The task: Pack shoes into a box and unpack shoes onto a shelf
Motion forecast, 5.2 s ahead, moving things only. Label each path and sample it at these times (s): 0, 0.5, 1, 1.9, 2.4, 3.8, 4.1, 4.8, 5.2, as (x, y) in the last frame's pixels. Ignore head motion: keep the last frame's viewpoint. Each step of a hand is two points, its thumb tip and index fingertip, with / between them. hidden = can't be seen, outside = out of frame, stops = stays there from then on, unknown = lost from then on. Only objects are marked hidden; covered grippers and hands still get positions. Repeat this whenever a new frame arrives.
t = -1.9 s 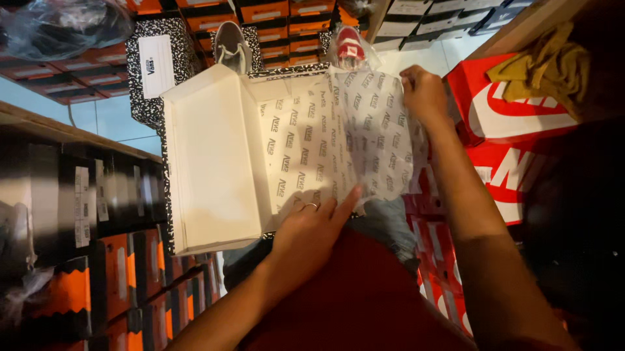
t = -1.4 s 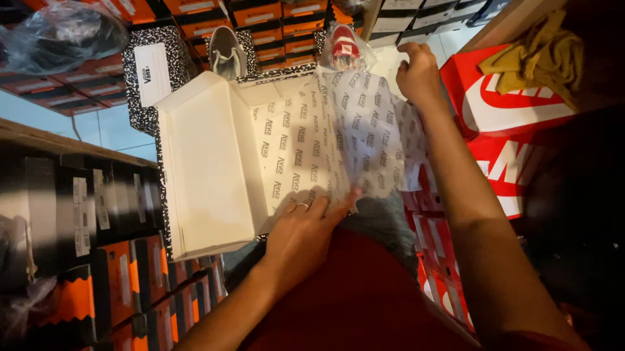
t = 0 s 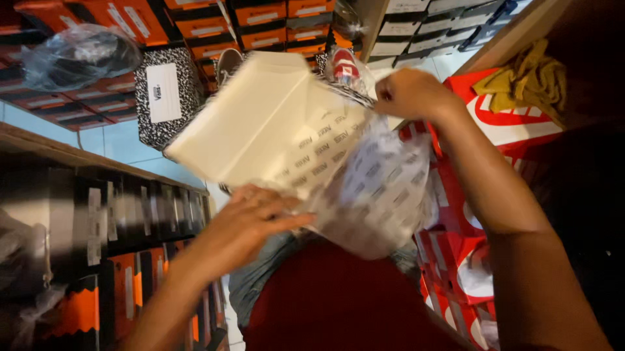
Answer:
open black-and-white speckled Vans shoebox: (275, 135) (278, 142) (274, 148) (266, 143) (269, 140) (283, 129) (290, 137) stops
white Vans-printed tissue paper sheet: (352, 180) (349, 192) (347, 202) (344, 196) (357, 181) (369, 206) (373, 220) (419, 209) (403, 211)
left hand: (258, 233)/(315, 224) (297, 114)/(282, 84) (279, 111)/(296, 96) (348, 277)/(383, 260) (355, 256)/(380, 238) (281, 235)/(297, 228) (289, 234)/(303, 228) (299, 237)/(310, 232) (318, 266)/(320, 222)
right hand: (379, 112)/(392, 114) (377, 124)/(378, 120) (370, 134)/(379, 146) (359, 114)/(370, 131) (377, 105)/(378, 93) (429, 188)/(415, 148) (432, 172)/(474, 100) (445, 232)/(420, 225) (539, 147)/(549, 151)

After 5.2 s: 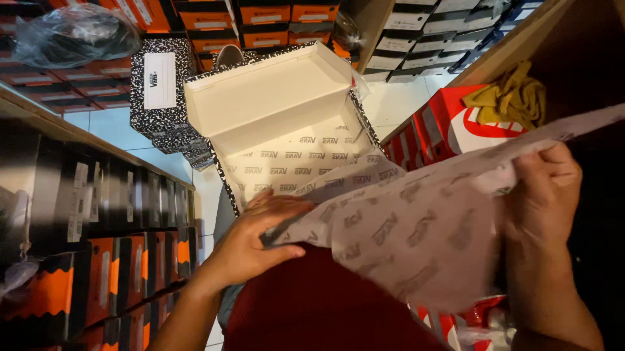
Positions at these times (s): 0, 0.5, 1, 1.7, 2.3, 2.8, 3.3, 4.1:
white Vans-printed tissue paper sheet: (391, 210) (360, 223) (349, 219) (338, 214) (346, 215) (375, 245) (352, 247) (350, 246)
left hand: (305, 257)/(310, 214) (311, 276)/(323, 241) (294, 258)/(315, 253) (364, 302)/(383, 303) (383, 298)/(377, 297) (304, 348)/(314, 338) outside (311, 226)/(312, 202)
right hand: (518, 158)/(527, 163) (502, 269)/(475, 273) (397, 170)/(378, 153) (345, 185)/(331, 180) (346, 183)/(332, 181) (338, 193)/(325, 186) (335, 201)/(319, 189) (329, 155)/(322, 147)

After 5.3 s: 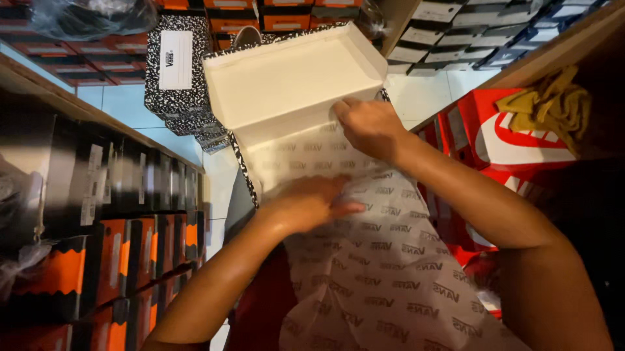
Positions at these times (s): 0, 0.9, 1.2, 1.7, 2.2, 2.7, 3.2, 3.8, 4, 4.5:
white Vans-printed tissue paper sheet: (366, 244) (362, 245) (361, 244) (360, 246) (361, 240) (361, 239) (367, 229) (364, 235) (363, 232) (364, 248)
left hand: (366, 211)/(351, 186) (361, 211)/(348, 194) (362, 216)/(347, 197) (360, 223)/(348, 196) (353, 197)/(356, 175) (353, 178)/(343, 197) (354, 203)/(356, 173) (343, 206)/(340, 183) (347, 188)/(331, 172) (291, 191)/(277, 188)
right hand: (350, 125)/(346, 120) (368, 152)/(359, 156) (351, 133)/(349, 130) (360, 141)/(354, 138) (348, 111)/(344, 113) (368, 111)/(365, 107) (401, 76)/(407, 76) (382, 95)/(386, 88) (394, 119)/(395, 112) (350, 204)/(359, 193)

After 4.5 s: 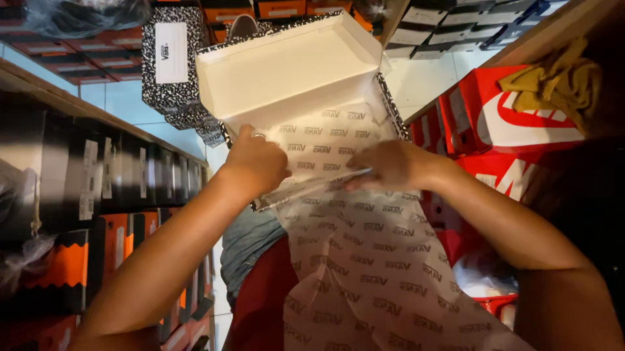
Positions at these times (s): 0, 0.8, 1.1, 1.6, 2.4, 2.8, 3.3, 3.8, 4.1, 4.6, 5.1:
white Vans-printed tissue paper sheet: (363, 234) (365, 227) (362, 225) (366, 225) (359, 217) (357, 216) (358, 223) (361, 221) (355, 222) (356, 218) (359, 216)
left hand: (289, 179)/(275, 176) (292, 202)/(287, 194) (286, 189)/(285, 197) (346, 198)/(339, 171) (348, 190)/(339, 168) (336, 171)/(318, 165) (318, 173)/(300, 143) (289, 168)/(286, 169) (321, 175)/(312, 150) (295, 160)/(289, 159) (336, 172)/(337, 155)
right hand: (347, 190)/(357, 179) (379, 168)/(371, 158) (381, 165)/(376, 165) (357, 133)/(353, 131) (344, 84)/(355, 89) (328, 87)/(345, 93) (353, 159)/(349, 160) (347, 144)/(325, 133) (347, 135)/(332, 127) (350, 102)/(349, 102) (355, 89)/(354, 90)

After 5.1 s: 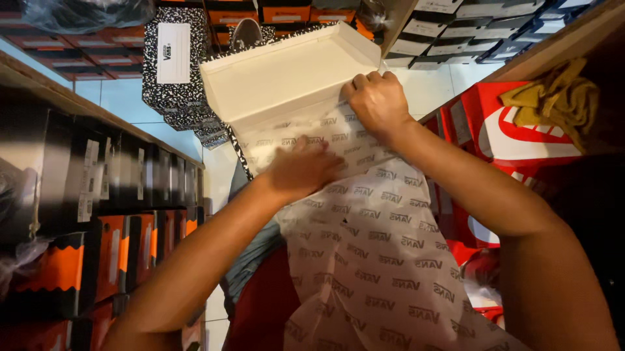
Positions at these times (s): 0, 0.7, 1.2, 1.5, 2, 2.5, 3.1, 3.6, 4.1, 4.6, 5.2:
white Vans-printed tissue paper sheet: (359, 224) (368, 225) (373, 226) (374, 229) (376, 225) (376, 224) (377, 226) (359, 224) (362, 224) (360, 227) (366, 226)
left hand: (338, 180)/(340, 163) (330, 184)/(341, 162) (329, 185)/(341, 165) (330, 186)/(342, 167) (322, 188)/(335, 169) (297, 177)/(287, 175) (324, 185)/(325, 188) (269, 226)/(291, 214) (273, 220)/(290, 212) (278, 226)/(278, 223) (283, 235)/(275, 234)
right hand: (358, 98)/(357, 99) (422, 164)/(429, 179) (420, 154)/(425, 158) (374, 158)/(367, 168) (348, 162)/(344, 163) (351, 176)/(328, 125) stops

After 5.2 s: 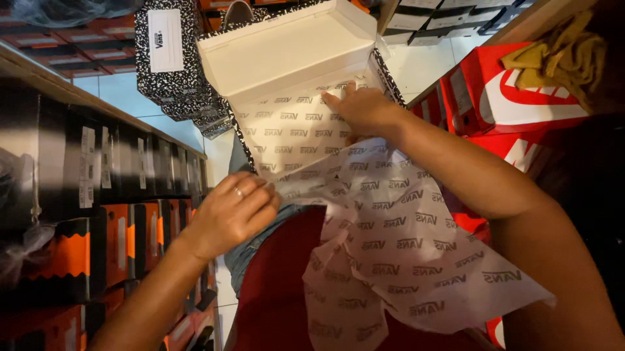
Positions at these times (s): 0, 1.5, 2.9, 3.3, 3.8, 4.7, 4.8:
white Vans-printed tissue paper sheet: (366, 200) (351, 196) stops
left hand: (281, 209)/(274, 209) (296, 166)/(276, 139) (285, 129)/(281, 135) (285, 139)/(278, 126) (312, 157)/(302, 122) (320, 169)/(305, 124) (319, 167)/(304, 121)
right hand: (352, 150)/(328, 103) (399, 116)/(394, 92) (339, 121)/(325, 115) (341, 131)/(326, 102) (347, 119)/(327, 99) (346, 120)/(324, 85) (340, 119)/(323, 83)

